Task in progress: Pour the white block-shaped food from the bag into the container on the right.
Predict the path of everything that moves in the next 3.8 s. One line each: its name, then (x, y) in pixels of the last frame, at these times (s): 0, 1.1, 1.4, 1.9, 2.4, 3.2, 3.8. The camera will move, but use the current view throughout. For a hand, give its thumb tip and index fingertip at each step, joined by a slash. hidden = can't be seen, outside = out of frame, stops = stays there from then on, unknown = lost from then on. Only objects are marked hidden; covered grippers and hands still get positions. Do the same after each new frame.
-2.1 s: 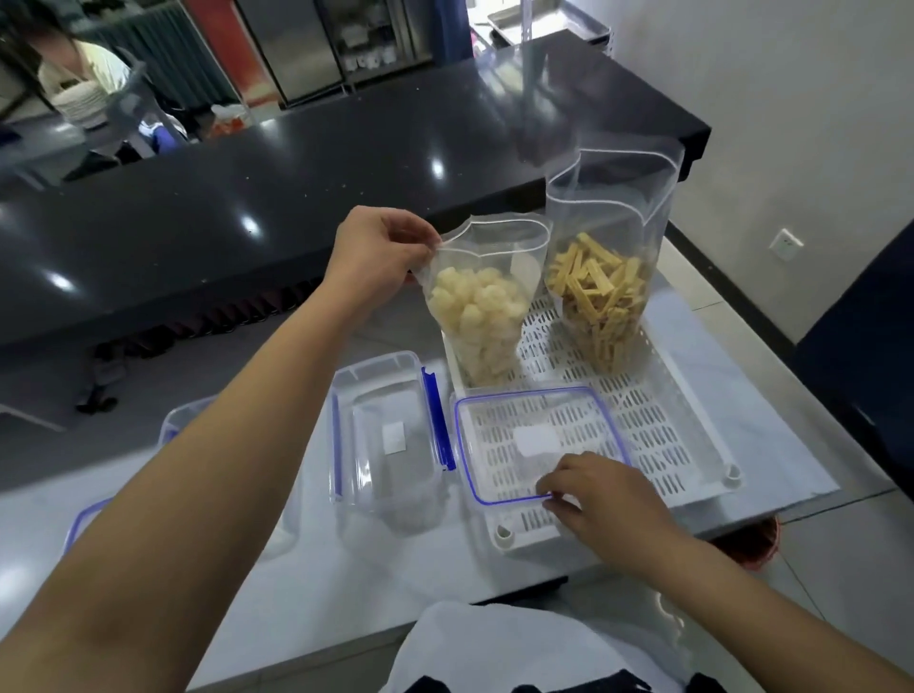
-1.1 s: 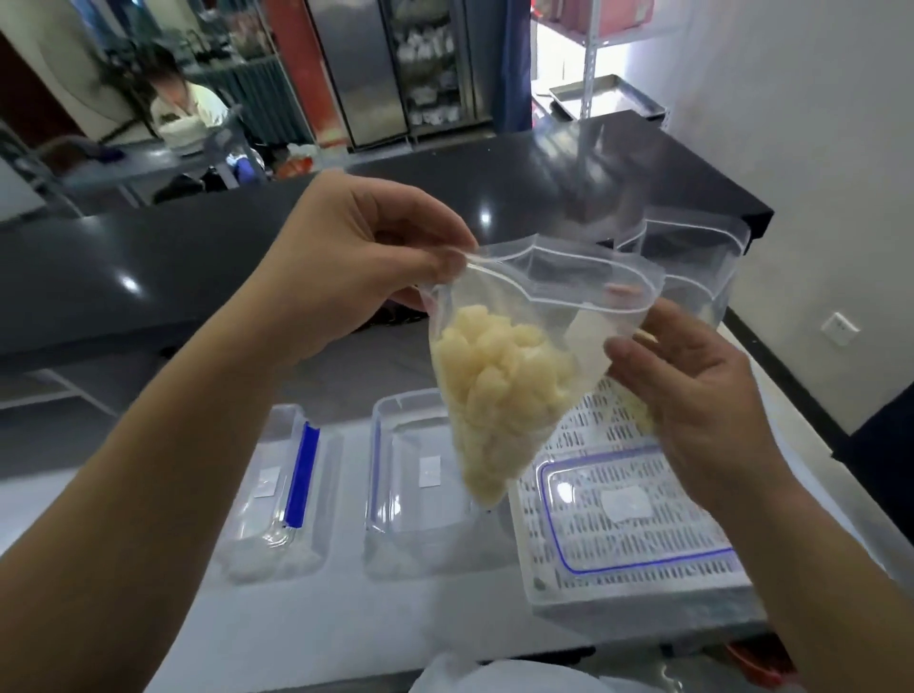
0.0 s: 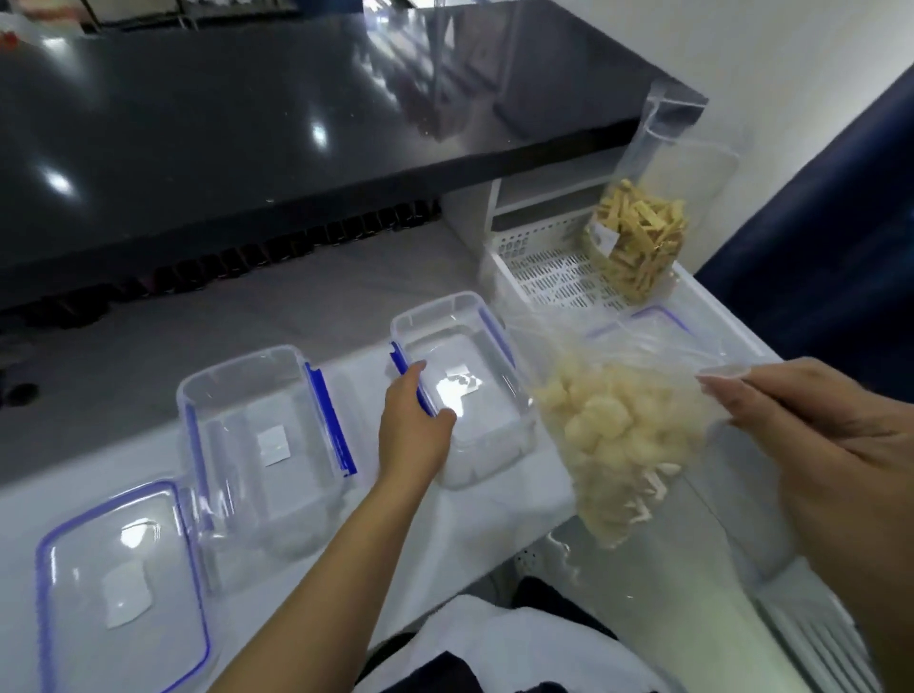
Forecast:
clear zip bag for white food blocks: (617, 421) (550, 494) (536, 486) (547, 478) (561, 461) (545, 466) (522, 457)
small clear container with blue clips: (461, 383) (437, 388) stops
left hand: (448, 407)/(420, 358) (598, 419)/(611, 417) (580, 412)/(591, 408) (545, 396)/(555, 372) (521, 542)/(500, 472) (558, 542)/(496, 442) (538, 528)/(480, 454)
right hand: (717, 385)/(701, 371) (608, 454)/(610, 444) (598, 518)/(611, 481) (596, 447)/(602, 442) (607, 441)/(615, 434) (541, 386)/(548, 390) (492, 355)/(489, 358)

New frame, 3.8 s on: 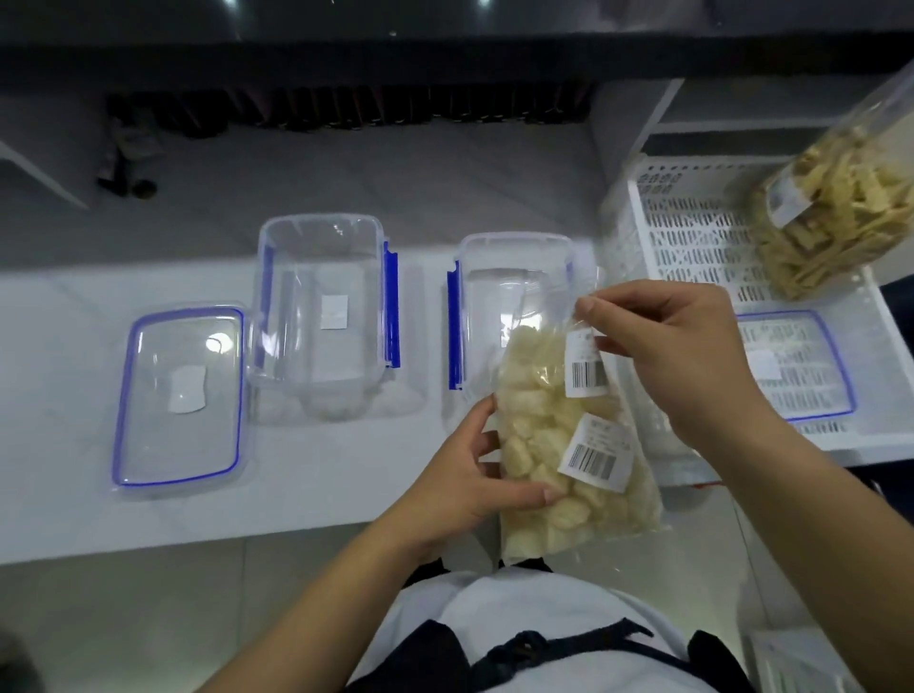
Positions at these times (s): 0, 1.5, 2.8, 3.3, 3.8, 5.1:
clear zip bag for white food blocks: (568, 421) (565, 404) (561, 415) (562, 423) (565, 430) (553, 438)
left hand: (555, 496)/(525, 399) (529, 503)/(504, 385) (526, 499)/(511, 385) (532, 504)/(521, 389) (533, 504)/(523, 389) (513, 498)/(516, 387)
right hand: (581, 300)/(576, 302) (578, 266)/(574, 275) (585, 281)/(582, 290) (586, 285)/(583, 293) (590, 287)/(588, 297) (575, 316)/(572, 322)

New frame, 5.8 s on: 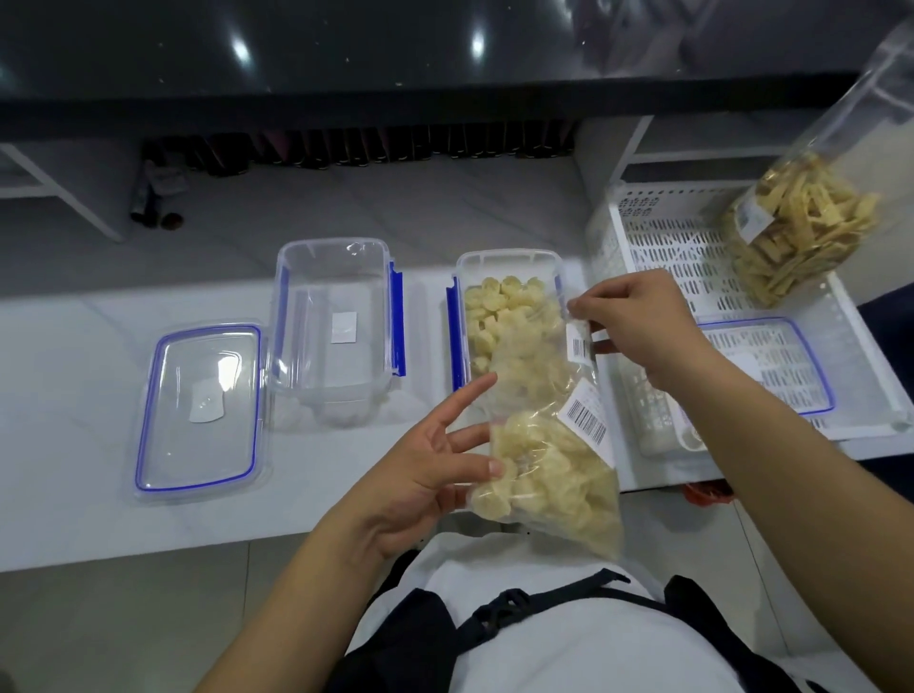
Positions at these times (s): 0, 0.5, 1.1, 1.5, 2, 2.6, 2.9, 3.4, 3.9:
clear zip bag for white food blocks: (543, 426) (527, 416) (529, 422) (538, 420) (554, 415) (563, 399) (553, 417) (569, 422) (572, 413)
left hand: (511, 473)/(505, 377) (495, 474)/(501, 399) (492, 471)/(498, 392) (486, 455)/(493, 372) (506, 448)/(507, 370) (521, 448)/(521, 371) (506, 455)/(513, 386) (541, 470)/(546, 397) (508, 409)/(524, 364)
right hand: (572, 306)/(571, 312) (557, 302)/(557, 307) (584, 425)/(558, 443) (596, 448)/(560, 429) (607, 440)/(585, 394) (618, 408)/(603, 371) (593, 432)/(582, 391) (565, 365)/(584, 383) (580, 385)/(593, 395)

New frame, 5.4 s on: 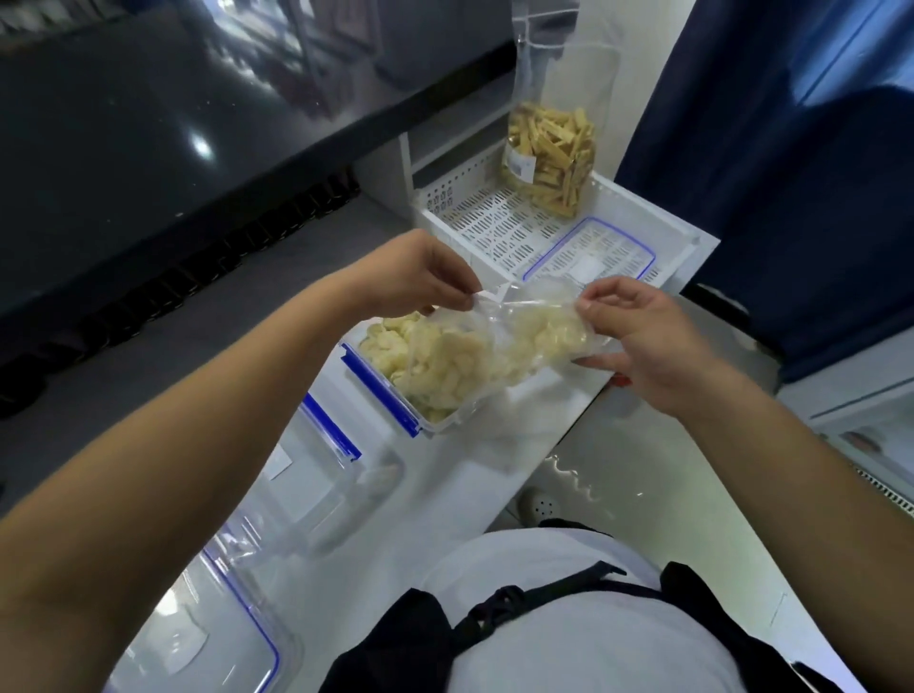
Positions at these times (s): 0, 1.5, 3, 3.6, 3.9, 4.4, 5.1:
clear zip bag for white food blocks: (500, 343) (487, 339) (495, 335) (508, 371) (511, 371) (511, 360) (519, 350)
left hand: (471, 302)/(482, 295) (420, 302)/(433, 292) (423, 316)/(435, 298) (447, 373)/(475, 341) (444, 345)/(450, 351) (448, 335)/(451, 333) (450, 339)/(444, 342)
right hand: (573, 307)/(578, 302) (548, 314)/(555, 314) (588, 270)/(592, 267) (584, 341)/(588, 334) (589, 345)/(590, 338) (603, 326)/(607, 318) (616, 302)/(618, 296)

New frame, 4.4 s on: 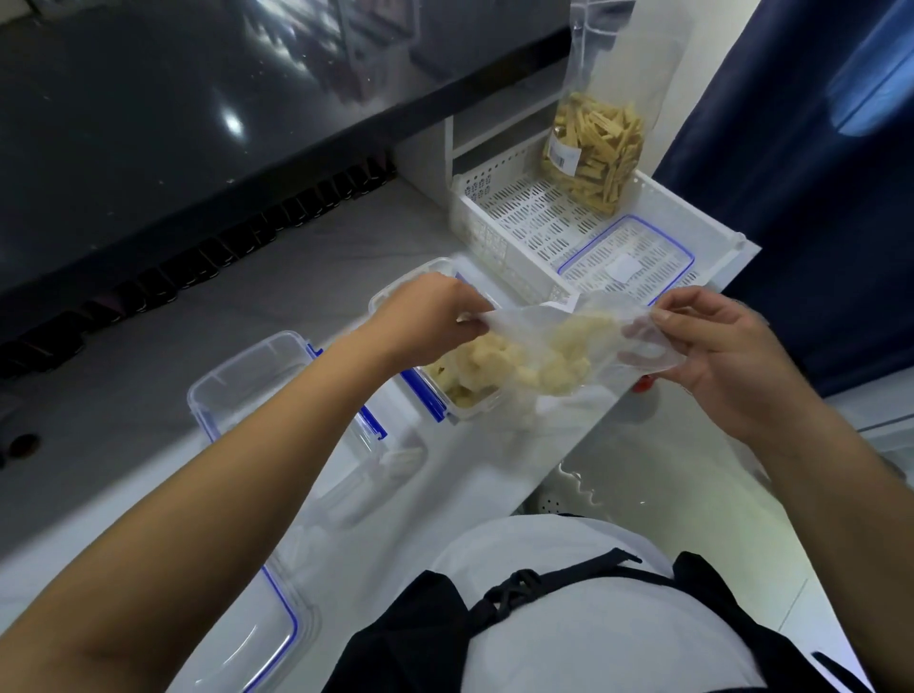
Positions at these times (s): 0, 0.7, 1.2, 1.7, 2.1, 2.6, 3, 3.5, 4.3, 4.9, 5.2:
clear zip bag for white food blocks: (550, 350) (558, 341) (564, 312) (550, 307) (558, 307) (558, 306) (535, 305) (544, 267) (540, 246) (525, 251) (520, 231)
left hand: (485, 321)/(487, 320) (487, 325)/(480, 328) (488, 300)/(497, 291) (482, 291)/(490, 283) (491, 303)/(501, 295) (491, 302)/(500, 293) (478, 300)/(488, 293) (482, 269)/(490, 258) (458, 244)/(472, 233) (447, 247)/(459, 239) (436, 232)/(450, 222)
right hand: (653, 321)/(654, 314) (666, 297)/(668, 292) (680, 259)/(681, 251) (655, 256)/(657, 249) (658, 241)/(664, 232) (661, 232)/(666, 224) (636, 239)/(641, 230) (640, 206)/(641, 196) (632, 204)/(630, 195) (609, 221)/(610, 211) (603, 199)/(604, 191)

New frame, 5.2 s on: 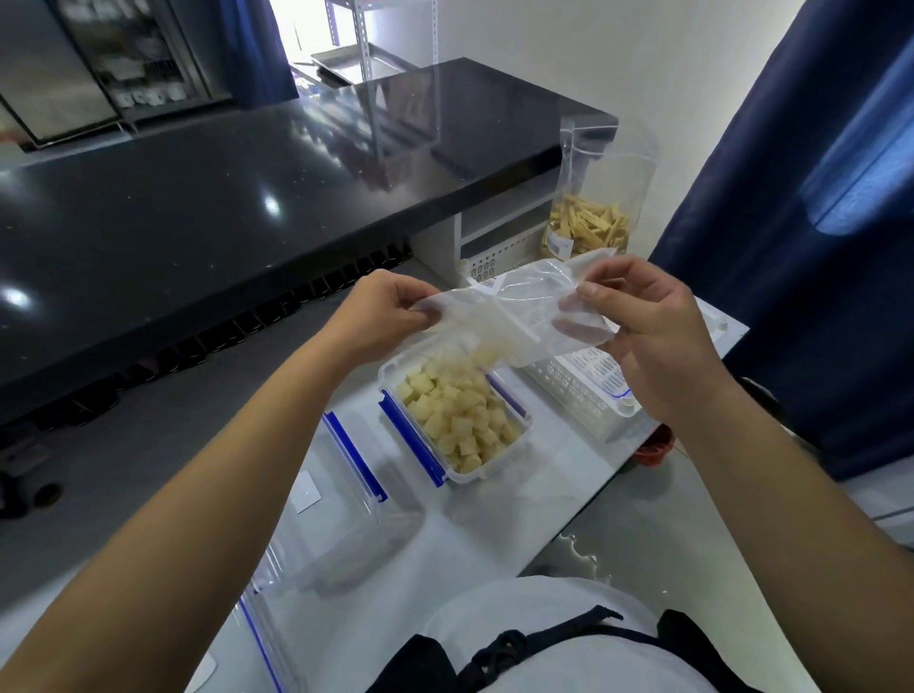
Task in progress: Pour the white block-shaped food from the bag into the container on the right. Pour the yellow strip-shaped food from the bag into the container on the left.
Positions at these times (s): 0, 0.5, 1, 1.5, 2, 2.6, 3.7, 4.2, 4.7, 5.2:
clear zip bag for white food blocks: (511, 314) (511, 323) (530, 335) (594, 364) (631, 318) (559, 268) (523, 296) (559, 283) stops
clear zip bag of yellow food strips: (597, 200) (597, 200) (597, 200) (597, 200) (597, 200) (597, 200) (597, 200) (597, 200) (600, 197) (656, 163)
left hand: (439, 312)/(453, 304) (438, 324)/(453, 318) (446, 338)/(455, 328) (489, 362)/(498, 351) (514, 296)/(529, 285) (518, 250)/(527, 248) (519, 302)/(504, 287) (560, 267)/(550, 244) (588, 247)/(572, 216) (663, 153)/(614, 67)
right hand: (579, 291)/(578, 285) (574, 295)/(571, 286) (595, 316)/(592, 306) (681, 330)/(686, 324) (710, 326)/(717, 320) (586, 302)/(579, 287) (539, 310)/(523, 294) (641, 184)/(658, 156) (640, 124)/(634, 147) (711, 42)/(707, 35)

